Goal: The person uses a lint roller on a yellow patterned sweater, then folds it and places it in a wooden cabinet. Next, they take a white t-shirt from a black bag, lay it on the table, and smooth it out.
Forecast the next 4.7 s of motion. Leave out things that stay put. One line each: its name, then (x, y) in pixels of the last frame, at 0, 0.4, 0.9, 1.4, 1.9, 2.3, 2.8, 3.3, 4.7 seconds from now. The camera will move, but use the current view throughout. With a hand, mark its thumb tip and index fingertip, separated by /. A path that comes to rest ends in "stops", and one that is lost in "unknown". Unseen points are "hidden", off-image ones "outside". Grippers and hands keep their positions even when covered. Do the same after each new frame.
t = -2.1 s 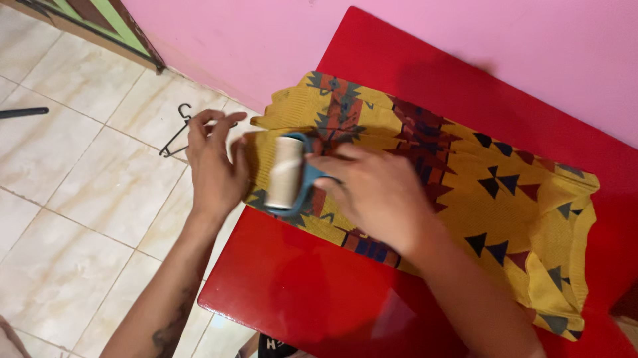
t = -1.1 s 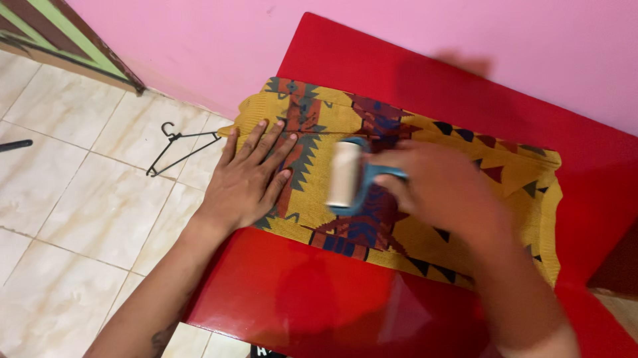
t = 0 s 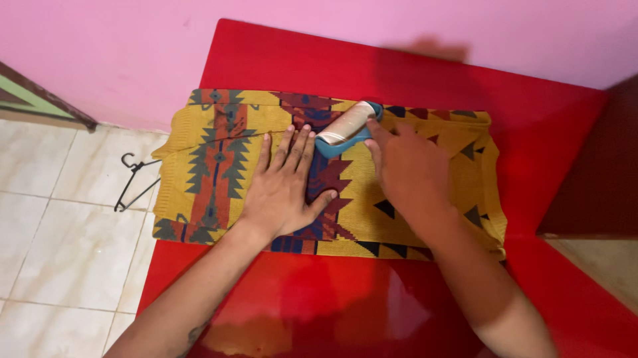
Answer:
yellow patterned sweater: (331, 176) (331, 176) (319, 178) (314, 167) (315, 174) (321, 184) (308, 189) (364, 167) (342, 165)
blue-handled lint roller: (359, 134) (505, 116) (558, 141) (550, 145) stops
left hand: (332, 192)/(306, 132) (349, 189)/(352, 141) (398, 199)/(410, 150) (431, 147)/(422, 102) (179, 159)/(148, 130) (160, 162)/(174, 158) (148, 141)/(150, 122) (306, 92)/(299, 88) (251, 159)/(247, 127)
right hand: (371, 143)/(372, 123) (510, 150)/(521, 116) (532, 166)/(576, 143) (487, 154)/(530, 124) (368, 187)/(373, 158) (159, 311)/(168, 266) (198, 268)/(193, 254) (364, 214)/(356, 212) (298, 256)/(281, 200)

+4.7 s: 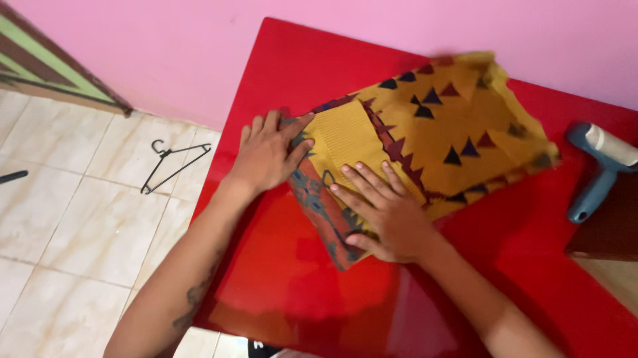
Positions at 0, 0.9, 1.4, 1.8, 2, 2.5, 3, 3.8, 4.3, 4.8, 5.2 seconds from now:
yellow patterned sweater: (409, 154) (390, 147) (416, 159) stops
blue-handled lint roller: (605, 164) (605, 164) (627, 168) (576, 198) (506, 253) (505, 271) (522, 298) (532, 327) (513, 287) (542, 298) (478, 280)
left hand: (311, 142)/(309, 113) (396, 241)/(395, 190) (446, 275)/(470, 231) (462, 252)/(467, 197) (448, 252)/(440, 186) (442, 256)/(435, 188) (482, 211)/(494, 187) (489, 227)/(504, 188) (450, 243)/(463, 208) (444, 236)/(464, 203) (362, 237)/(351, 200)
right hand: (345, 241)/(336, 185) (395, 232)/(396, 195) (554, 188)/(631, 177) (569, 235)/(612, 198) (515, 297)/(520, 257) (510, 321)/(520, 277) (522, 354)/(535, 302) outside/(564, 339) (517, 290)/(538, 283) (542, 298)/(570, 295) (487, 276)/(511, 266)

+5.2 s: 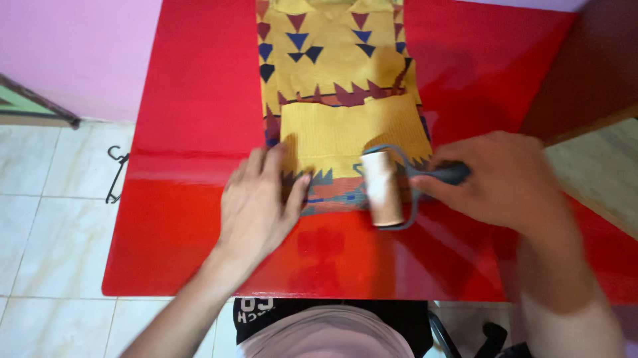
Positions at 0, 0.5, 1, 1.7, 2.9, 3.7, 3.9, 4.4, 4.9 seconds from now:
yellow patterned sweater: (344, 97) (344, 97) (344, 97) (344, 97) (333, 97) (330, 112) stops
blue-handled lint roller: (403, 184) (330, 192) (300, 177) (457, 91) (458, 98) (458, 98) (458, 98) (466, 96) (387, 123)
left hand: (300, 182)/(282, 149) (275, 222)/(255, 176) (244, 210)/(264, 161) (266, 148)/(297, 125) (250, 147)/(258, 145) (292, 136)/(296, 74) (363, 134)/(367, 81) (360, 160)/(358, 106) (344, 134)/(345, 90)
right hand: (418, 183)/(440, 170) (353, 193)/(380, 177) (325, 169)/(343, 156) (476, 108)/(485, 101) (431, 149)/(420, 151) (402, 150)/(428, 99) (360, 129)/(377, 82) (457, 124)/(494, 89) (403, 120)/(414, 119)

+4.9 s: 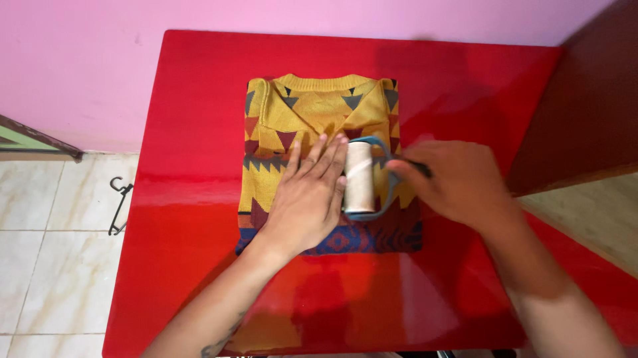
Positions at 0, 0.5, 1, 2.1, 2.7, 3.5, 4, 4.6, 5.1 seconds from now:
blue-handled lint roller: (381, 174) (395, 179) (417, 182) (441, 220) (388, 200) (365, 205) (360, 206) (343, 188) (296, 180)
left hand: (340, 180)/(340, 137) (347, 196)/(347, 156) (348, 197)/(347, 155) (364, 205)/(365, 160) (377, 234)/(371, 187) (353, 236)/(359, 213) (349, 236)/(357, 214) (249, 238)/(235, 217) (240, 243)/(238, 243)
right hand: (397, 165)/(408, 161) (405, 170)/(424, 168) (426, 176)/(448, 173) (448, 217)/(486, 230) (409, 192)/(429, 188) (381, 196)/(402, 192) (380, 199)/(399, 191) (360, 172)/(385, 170) (297, 159)/(337, 162)

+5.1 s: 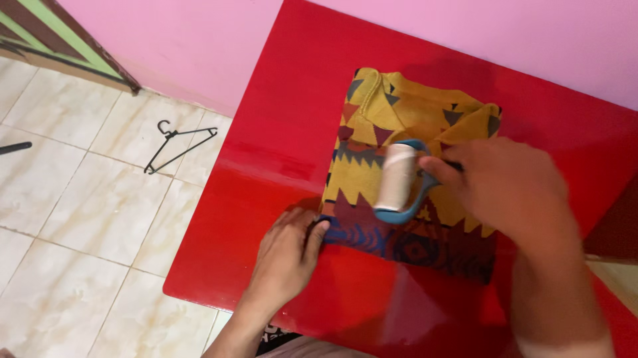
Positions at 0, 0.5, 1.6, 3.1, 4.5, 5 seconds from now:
yellow patterned sweater: (414, 174) (414, 174) (414, 174) (418, 188) (423, 197) (430, 175)
blue-handled lint roller: (413, 180) (406, 183) (549, 158) (560, 184) stops
left hand: (324, 223)/(319, 222) (323, 229)/(315, 234) (358, 155)/(358, 132) (347, 175)/(342, 171) (306, 213)/(362, 185) (334, 183)/(346, 168)
right hand: (414, 159)/(446, 173) (423, 166)/(448, 178) (571, 177)/(561, 191) (482, 231)/(470, 244) (506, 269)/(477, 224) (494, 229)/(484, 212)

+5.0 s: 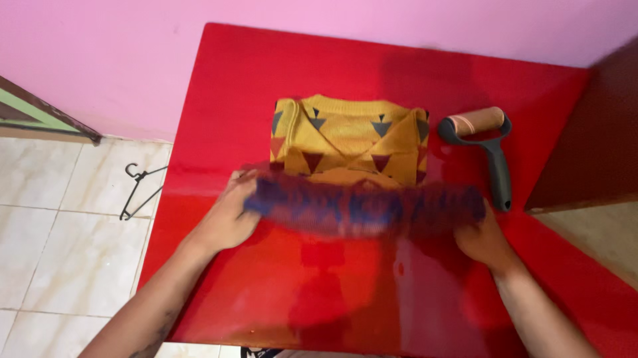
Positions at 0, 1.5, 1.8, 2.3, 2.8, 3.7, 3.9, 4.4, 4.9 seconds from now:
yellow patterned sweater: (357, 171) (346, 180) (346, 180) (346, 180) (336, 175) (343, 175) (343, 175) (344, 168) (349, 164)
blue-handled lint roller: (485, 145) (485, 145) (485, 145) (485, 145) (485, 145) (485, 145) (485, 145) (485, 145) (428, 128)
left hand: (272, 198)/(282, 180) (357, 166)/(359, 130) (355, 165)/(356, 125) (345, 176)/(342, 136) (262, 201)/(243, 178) (296, 191)/(291, 141) (370, 168)/(386, 114) (386, 168)/(390, 117) (389, 149)/(376, 117)
right hand: (438, 207)/(427, 192) (370, 170)/(381, 129) (364, 170)/(375, 128) (353, 172)/(353, 138) (268, 127)/(276, 126) (347, 150)/(347, 123) (383, 157)/(391, 114) (469, 178)/(494, 147) (437, 163)/(445, 126)

